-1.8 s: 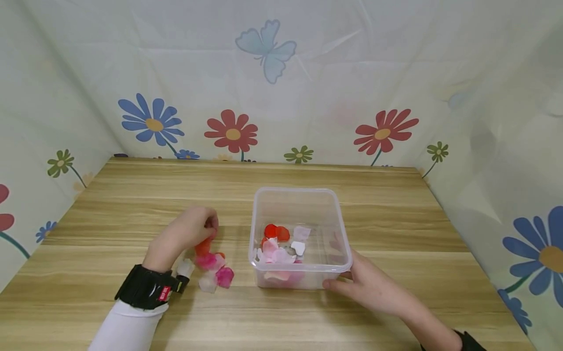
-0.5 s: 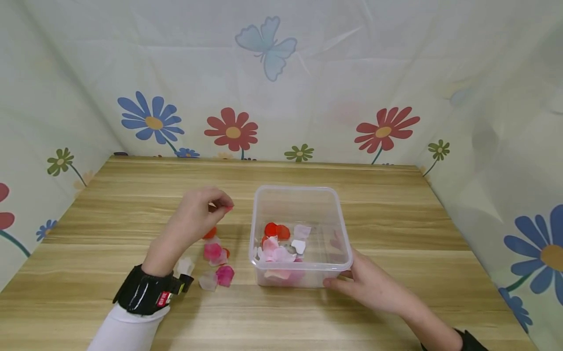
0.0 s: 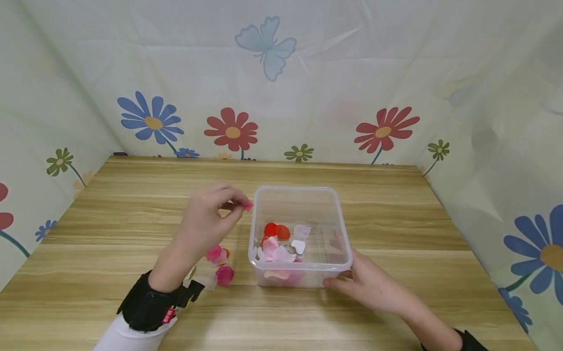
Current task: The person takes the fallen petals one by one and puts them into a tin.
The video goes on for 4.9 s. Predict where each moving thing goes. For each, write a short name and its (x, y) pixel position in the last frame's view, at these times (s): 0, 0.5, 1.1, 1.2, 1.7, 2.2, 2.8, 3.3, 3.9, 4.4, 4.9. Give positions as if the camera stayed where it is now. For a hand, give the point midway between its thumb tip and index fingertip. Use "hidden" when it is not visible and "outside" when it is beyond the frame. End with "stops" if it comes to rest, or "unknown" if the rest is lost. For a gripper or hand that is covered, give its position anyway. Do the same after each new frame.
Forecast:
pink petal with pale edges: (248, 207) (267, 226) (273, 248) stops
orange-red petal: (208, 232) (208, 232) (208, 232) (208, 232) (208, 232) (208, 232) (209, 229) (208, 227) (222, 216) (239, 206) (266, 212)
left hand: (255, 207) (278, 225) (280, 230) (275, 225) (240, 208) (221, 223) (218, 228) (218, 222) (232, 214) (247, 205) (272, 213)

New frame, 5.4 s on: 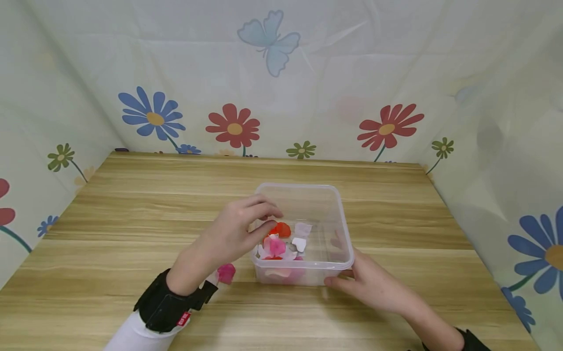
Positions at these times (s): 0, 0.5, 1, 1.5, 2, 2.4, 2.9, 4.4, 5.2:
pink petal: (214, 249) (214, 249) (214, 249) (214, 249) (215, 249) (214, 248) (217, 242) (249, 209) (272, 228)
left hand: (284, 222) (252, 202) (233, 207) (225, 234) (225, 242) (224, 239) (227, 234) (252, 207) (278, 224)

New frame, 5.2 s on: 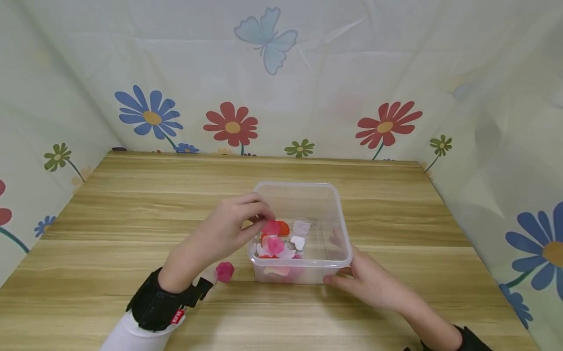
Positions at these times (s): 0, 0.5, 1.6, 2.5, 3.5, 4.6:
pink petal: (270, 227) (267, 255) stops
pale pink petal: (221, 250) (221, 250) (221, 250) (221, 250) (223, 241) (230, 213)
left hand: (276, 223) (266, 210) (233, 234) (231, 235) (232, 240) (241, 214)

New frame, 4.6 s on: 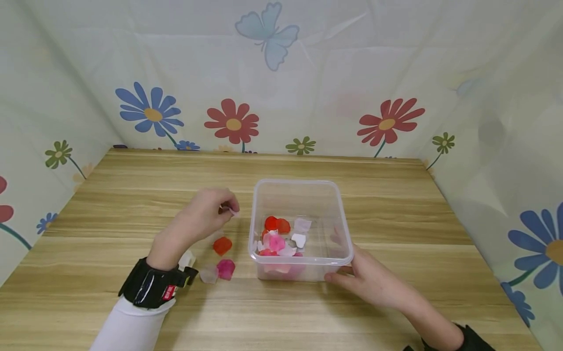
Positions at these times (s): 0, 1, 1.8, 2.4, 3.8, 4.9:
pale pink petal: (231, 211) (275, 228) (267, 250) stops
orange-red petal: (223, 245) (223, 245) (223, 245) (223, 245) (225, 239) (236, 195)
left hand: (242, 212) (280, 224) (250, 199) (234, 225) (232, 229) (240, 194)

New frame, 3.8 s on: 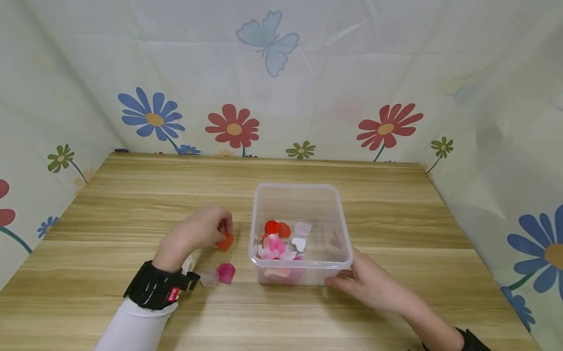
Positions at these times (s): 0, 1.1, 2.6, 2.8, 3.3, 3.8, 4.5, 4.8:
orange-red petal: (225, 242) (237, 198) (284, 231) stops
translucent pale pink petal: (218, 239) (218, 239) (218, 239) (218, 239) (218, 239) (220, 238) (221, 227) (225, 215)
left hand: (232, 232) (240, 197) (253, 205) (244, 205) (232, 226) (229, 235) (230, 224) (235, 217)

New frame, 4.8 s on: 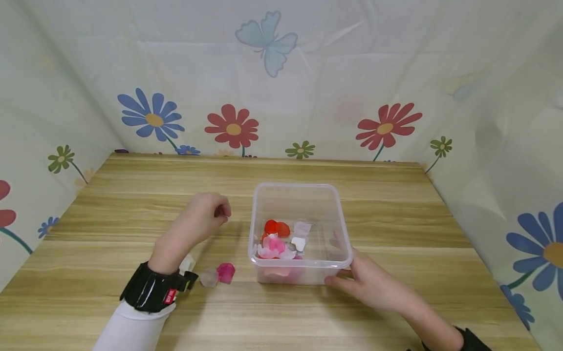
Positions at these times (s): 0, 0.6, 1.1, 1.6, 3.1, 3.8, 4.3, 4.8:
translucent pale pink petal: (224, 214) (241, 201) (251, 204) (268, 219) hidden hidden hidden hidden
magenta petal: (225, 273) (225, 273) (225, 273) (225, 273) (225, 273) (227, 272) (226, 268) (228, 257)
left hand: (235, 217) (249, 201) (260, 202) (279, 220) (248, 230) (241, 264) (238, 262) (238, 255)

